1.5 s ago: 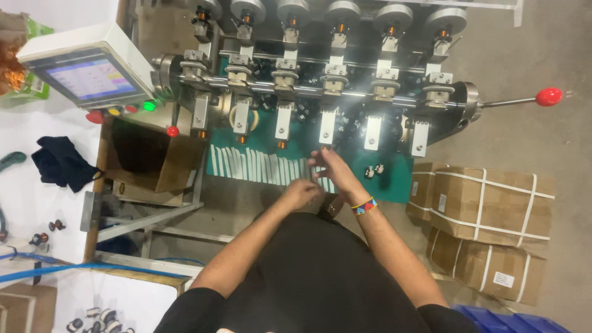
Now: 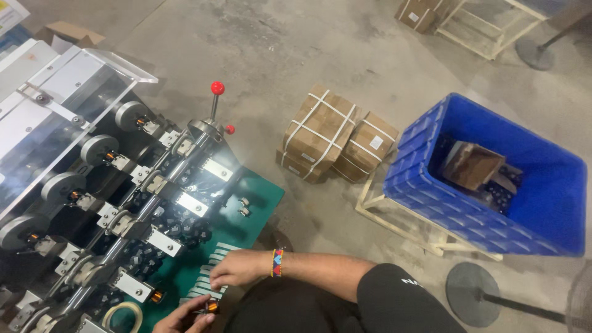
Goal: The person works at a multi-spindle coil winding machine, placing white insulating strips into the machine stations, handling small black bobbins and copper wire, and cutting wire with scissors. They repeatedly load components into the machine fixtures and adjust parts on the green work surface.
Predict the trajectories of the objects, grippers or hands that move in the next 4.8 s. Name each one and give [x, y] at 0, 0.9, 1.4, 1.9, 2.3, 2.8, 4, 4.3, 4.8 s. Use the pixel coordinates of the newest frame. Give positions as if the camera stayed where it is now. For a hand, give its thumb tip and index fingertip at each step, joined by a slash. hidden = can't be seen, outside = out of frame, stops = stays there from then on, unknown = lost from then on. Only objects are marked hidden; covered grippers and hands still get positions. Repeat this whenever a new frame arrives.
black bobbin with copper winding: [212, 306] [203, 275] [189, 315] [176, 327] [179, 317] [182, 290] [197, 303] [194, 316] [187, 313]
white insulating tape strip: [228, 247] [228, 247] [228, 247] outside [196, 315] [195, 277] [193, 304] [191, 318] [180, 311]
left hand: [204, 312]/[200, 295] [215, 278]/[200, 272] [193, 322]/[184, 313] [189, 332]/[172, 317] [190, 321]/[178, 308] [194, 294]/[173, 286] [196, 311]/[198, 291] outside/[184, 315] [182, 330]/[169, 314]
right hand: [211, 288]/[211, 291] [222, 277]/[226, 279] [225, 244]/[218, 237] outside/[178, 324] [213, 323]/[220, 326] [217, 273]/[220, 278] [187, 301]/[181, 305] [176, 304]/[170, 297] [199, 319]/[188, 301]

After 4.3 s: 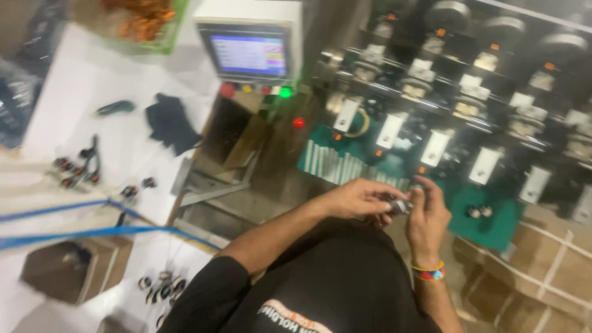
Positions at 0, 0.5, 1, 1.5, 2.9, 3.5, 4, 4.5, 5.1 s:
black bobbin with copper winding: [401, 206] [412, 204] [425, 226] [470, 201] stops
black bobbin with copper winding: [422, 170] [422, 170] [422, 170] [424, 170] [393, 222] [403, 188] [394, 201] [392, 185] [393, 193]
white insulating tape strip: [402, 205] [419, 198] [432, 227] hidden hidden hidden hidden hidden hidden
white insulating tape strip: [431, 203] [431, 203] [431, 203] [431, 203] [431, 203] [431, 203] [410, 217] [401, 197] [399, 195]
left hand: [387, 206]/[403, 197] [401, 206]/[414, 190] [418, 223]/[423, 219] [428, 154]/[426, 146] [381, 219]/[394, 207] [397, 191]/[397, 181] [393, 209]/[388, 188] [394, 197]/[399, 180] [390, 204]/[403, 186]
right hand: [416, 190]/[418, 180] [406, 216]/[418, 200] [429, 233]/[432, 222] [435, 210]/[439, 197] [412, 212]/[409, 210] [419, 207]/[425, 197] [415, 211]/[413, 208] [400, 216]/[398, 214] [415, 205]/[419, 192]

